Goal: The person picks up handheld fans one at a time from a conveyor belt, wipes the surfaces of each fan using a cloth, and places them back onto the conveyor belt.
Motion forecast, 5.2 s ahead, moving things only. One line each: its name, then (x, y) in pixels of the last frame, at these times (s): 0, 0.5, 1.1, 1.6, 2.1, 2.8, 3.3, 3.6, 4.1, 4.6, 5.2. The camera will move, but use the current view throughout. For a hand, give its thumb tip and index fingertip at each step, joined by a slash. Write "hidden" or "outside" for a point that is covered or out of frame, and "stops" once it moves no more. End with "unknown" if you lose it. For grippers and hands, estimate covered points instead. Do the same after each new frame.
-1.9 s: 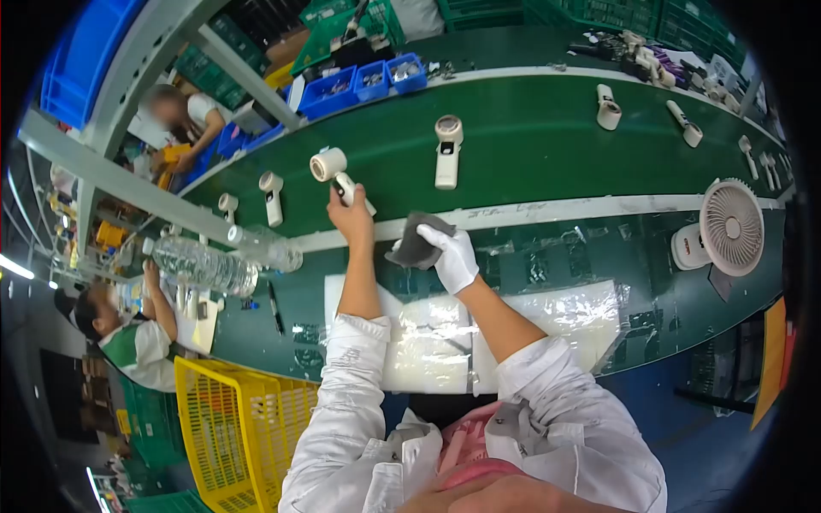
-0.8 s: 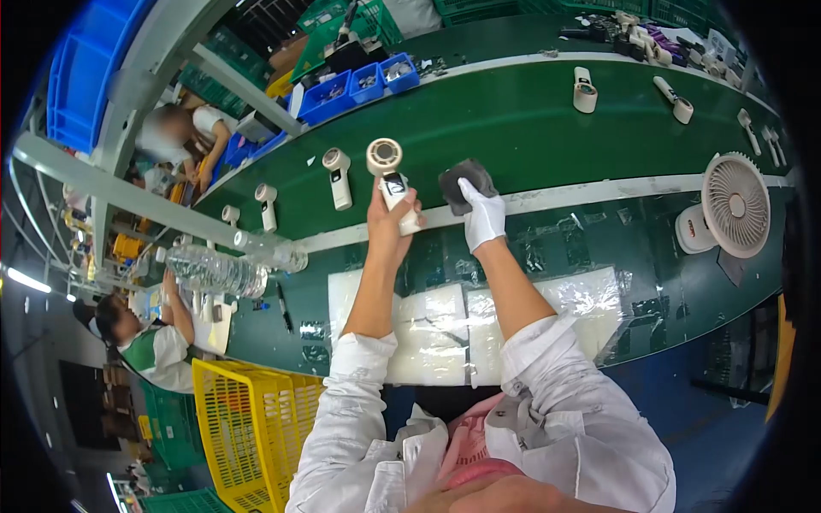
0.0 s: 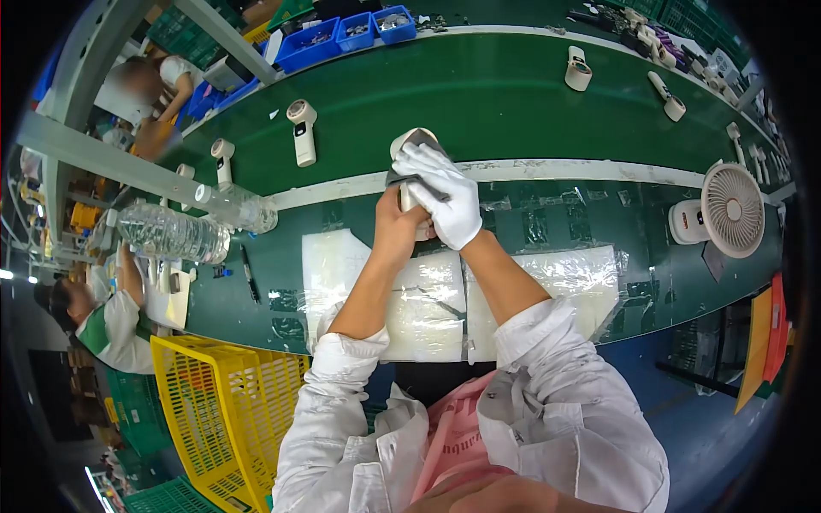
dark gray cloth: (413, 164) (472, 147) (420, 170) (472, 154) (430, 155) (424, 172) (403, 224) (421, 179) (418, 185) (471, 135) (480, 132)
white handheld fan: (413, 183) (420, 177) (434, 184) (416, 175) (422, 188) (402, 169) (347, 163) (395, 166) (307, 145) (304, 131) (304, 131)
white handheld fan: (577, 69) (577, 69) (577, 69) (577, 69) (577, 69) (577, 69) (577, 69) (577, 69) (577, 69) (577, 69) (481, 46)
left hand: (427, 204)/(416, 172) (432, 202)/(410, 152) (434, 216)/(434, 197) (429, 198)/(400, 152) (433, 214)/(410, 165) (386, 174)/(406, 161) (345, 166)/(355, 161) (389, 172)/(404, 159) (316, 137)/(310, 136) (420, 91)/(387, 70) (427, 44)/(404, 44)
right hand: (416, 184)/(406, 163) (475, 149)/(470, 134) (413, 193)/(408, 176) (495, 146)/(479, 129) (430, 164)/(428, 146) (417, 174)/(415, 167) (414, 201)/(401, 198) (410, 179)/(407, 171) (434, 164)/(423, 156) (482, 137)/(480, 115) (493, 129)/(489, 115)

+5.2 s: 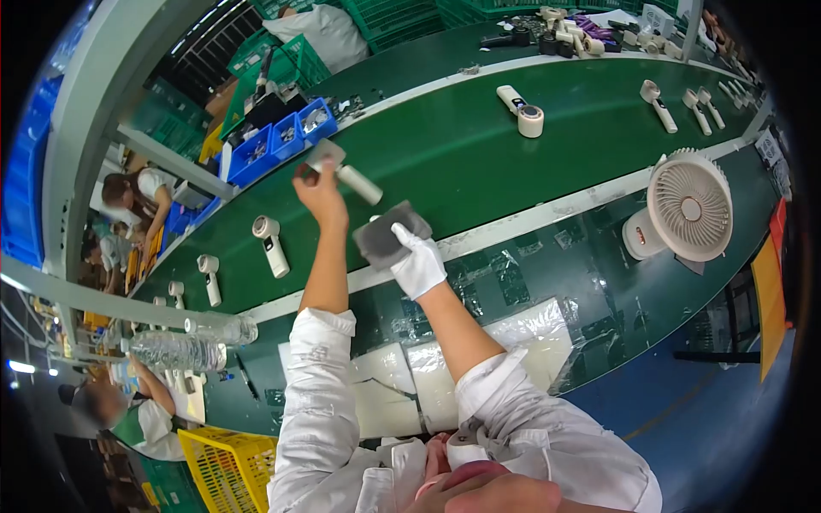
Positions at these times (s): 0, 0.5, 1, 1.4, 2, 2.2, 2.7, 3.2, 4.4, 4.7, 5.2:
dark gray cloth: (387, 235) (391, 237) (340, 277) (340, 299) (378, 249) (356, 276) (356, 281) (318, 324) (368, 272) (377, 254) (390, 243)
white handheld fan: (344, 172) (342, 285) (343, 303) (334, 295) (364, 283) (360, 289) (345, 272) (328, 276) (270, 232) (264, 246) (264, 246)
white handheld fan: (521, 112) (521, 112) (521, 112) (521, 112) (521, 112) (521, 112) (521, 112) (521, 112) (521, 112) (521, 112) (422, 138)
left hand: (325, 159)/(310, 161) (335, 284)/(349, 275) (356, 316)/(344, 285) (343, 312)/(328, 274) (370, 320)/(344, 272) (366, 317)/(335, 274) (345, 306)/(333, 284) (291, 297)/(314, 286) (283, 235)/(271, 233) (310, 202)/(284, 190) (399, 146)/(410, 133)
right hand: (398, 229)/(394, 213) (391, 231)/(390, 215) (340, 287)/(328, 271) (338, 305)/(331, 290) (371, 252)/(368, 249) (353, 275)/(349, 259) (355, 278)/(349, 273) (318, 337)/(310, 327) (373, 260)/(367, 246) (388, 242)/(381, 229) (401, 231)/(392, 219)

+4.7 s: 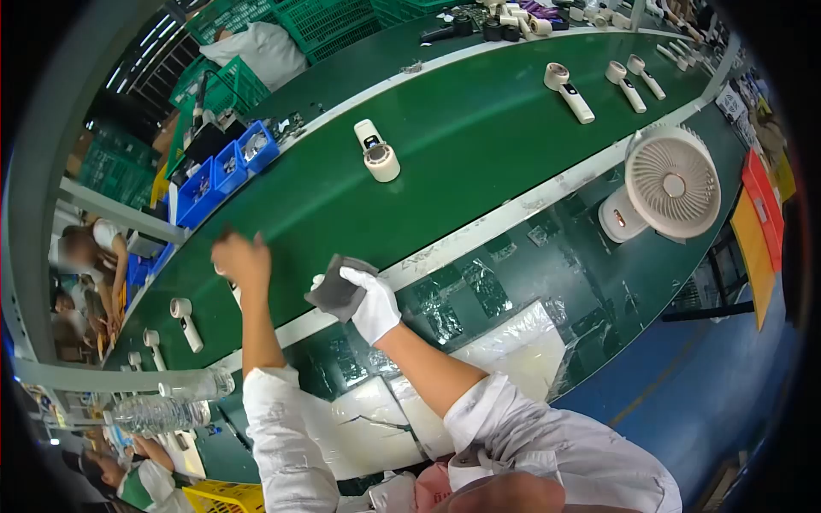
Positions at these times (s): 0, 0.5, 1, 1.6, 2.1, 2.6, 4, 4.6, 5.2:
dark gray cloth: (337, 287) (350, 273) (341, 282) (340, 285) (296, 334) (323, 330) (344, 283) (307, 318) (338, 299)
white handheld fan: (377, 151) (364, 154) (239, 291) (252, 384) (283, 380) (270, 375) (284, 381) stops
left hand: (259, 238)/(229, 230) (344, 162)/(355, 146) (254, 274)/(254, 271) (299, 353)/(290, 334) (329, 362)/(320, 338) (313, 359)/(299, 331) (323, 364)/(296, 317) (334, 367)/(316, 323) (330, 370)/(307, 316)
right hand: (347, 273)/(337, 259) (359, 257)/(347, 246) (349, 264)/(339, 253) (340, 272)/(334, 259) (299, 339)/(281, 330) (323, 323)/(309, 320) (335, 290)/(329, 271) (309, 330)/(295, 317) (334, 293)/(322, 274)

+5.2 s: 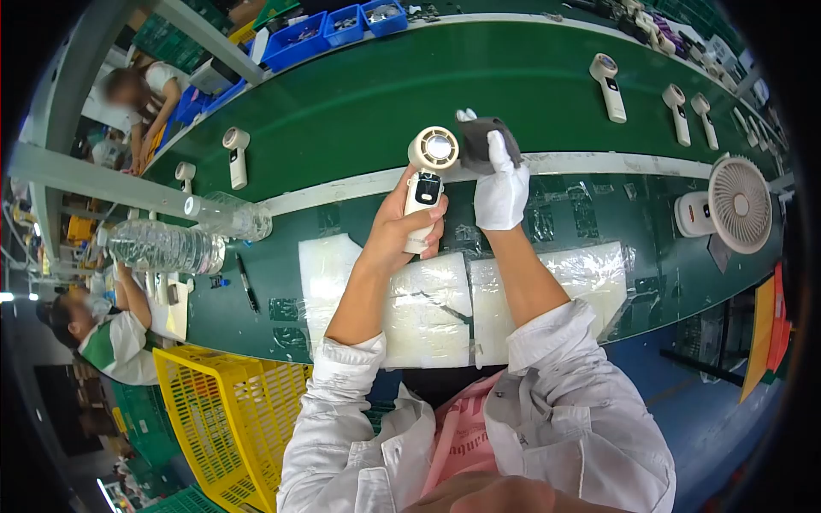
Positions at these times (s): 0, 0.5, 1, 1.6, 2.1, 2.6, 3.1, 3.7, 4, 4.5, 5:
dark gray cloth: (485, 144) (444, 167) (487, 142) (489, 152) (444, 153) (425, 185) (485, 137) (411, 186) (468, 151) (483, 145) (485, 137)
white handheld fan: (426, 187) (423, 189) (436, 189) (430, 182) (431, 189) (416, 177) (429, 190) (406, 171) (384, 175) (414, 182) (299, 118)
left hand: (444, 214)/(427, 157) (441, 209)/(432, 167) (449, 214)/(433, 157) (439, 206)/(429, 158) (447, 213)/(432, 161) (426, 206)/(412, 158) (440, 219)/(413, 151) (415, 208)/(398, 170) (399, 188)/(392, 166) (424, 196)/(412, 174) (303, 128)/(289, 127)
right hand: (492, 132)/(473, 117) (445, 169)/(428, 154) (486, 137)/(468, 121) (494, 143)/(471, 145) (443, 160)/(434, 139) (426, 195)/(413, 182) (495, 128)/(477, 123) (419, 189)/(413, 178) (471, 145)/(458, 137) (502, 129)/(489, 117) (494, 130)/(488, 114)

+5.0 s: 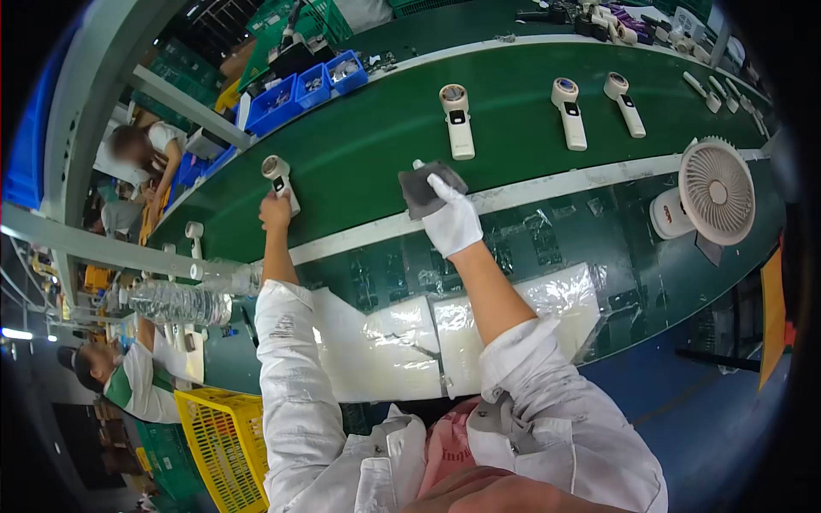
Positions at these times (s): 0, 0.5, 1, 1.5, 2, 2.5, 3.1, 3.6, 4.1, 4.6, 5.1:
dark gray cloth: (427, 189) (452, 194) (431, 188) (385, 208) (381, 238) (397, 211) (408, 210) (361, 268) (360, 252) (433, 183) (466, 172)
white handheld fan: (280, 185) (190, 267) stops
white handheld fan: (457, 121) (442, 116) (335, 181) (376, 251) (347, 233) (387, 243) (360, 227) (319, 225) (327, 236) (300, 182) (276, 197)
white handheld fan: (570, 113) (570, 113) (570, 113) (570, 113) (570, 113) (570, 113) (570, 113) (570, 113) (570, 113) (570, 113) (482, 117)
left hand: (285, 193)/(274, 192) (463, 134)/(434, 127) (357, 172)/(351, 173) (405, 260)/(397, 223) (369, 253)/(359, 212) (397, 271)/(376, 215) (366, 235)/(365, 215) (312, 234)/(316, 221) (329, 232)/(334, 226) (317, 166)/(293, 170) (463, 133)/(448, 138)
right hand: (434, 181)/(428, 166) (467, 172)/(448, 161) (442, 170)/(430, 159) (388, 214)/(379, 193) (381, 240)/(371, 243) (388, 211)/(386, 203) (410, 200)/(396, 199) (365, 257)/(357, 256) (356, 251)/(347, 247) (443, 180)/(443, 157) (480, 168)/(476, 147)

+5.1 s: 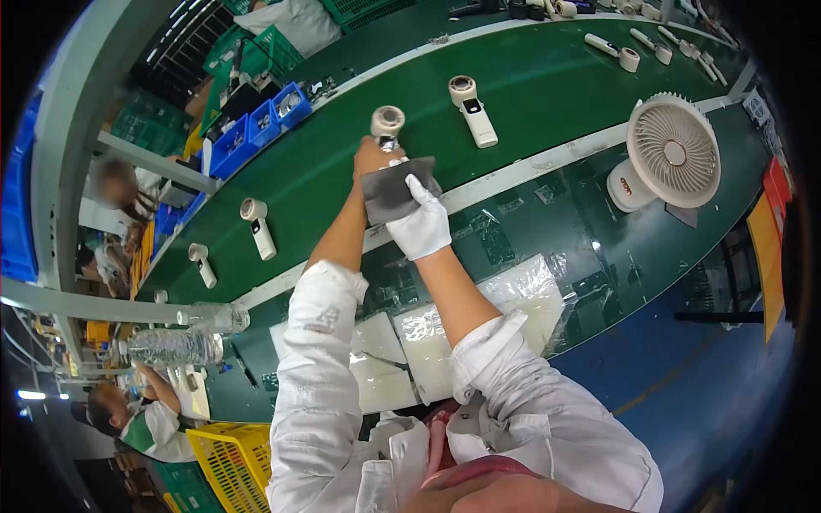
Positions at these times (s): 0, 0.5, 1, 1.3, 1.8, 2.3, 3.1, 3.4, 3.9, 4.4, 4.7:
dark gray cloth: (396, 190) (383, 199) (323, 243) (321, 271) (372, 213) (369, 212) (316, 268) (353, 231) (356, 227) (325, 248) (320, 262)
white handheld fan: (387, 139) (304, 260) (314, 287) (314, 277) (308, 281) (318, 283) (313, 262) (289, 259) (261, 241) (238, 248) (238, 248)
left hand: (400, 147)/(386, 155) (327, 257)/(327, 250) (358, 283)/(341, 248) (348, 281)/(342, 255) (336, 281)/(334, 260) (345, 297)/(333, 242) (335, 278)/(322, 258) (301, 260)/(303, 253) (271, 268)/(272, 258) (330, 259)/(305, 245) (311, 258)/(305, 254)
right hand: (409, 183)/(403, 163) (388, 188)/(386, 175) (322, 249)/(310, 234) (320, 278)/(320, 271) (390, 196)/(375, 185) (381, 198)/(366, 190) (313, 277)/(308, 266) (355, 220)/(349, 210) (372, 206)/(358, 200) (344, 213)/(315, 224) (335, 231)/(307, 242)

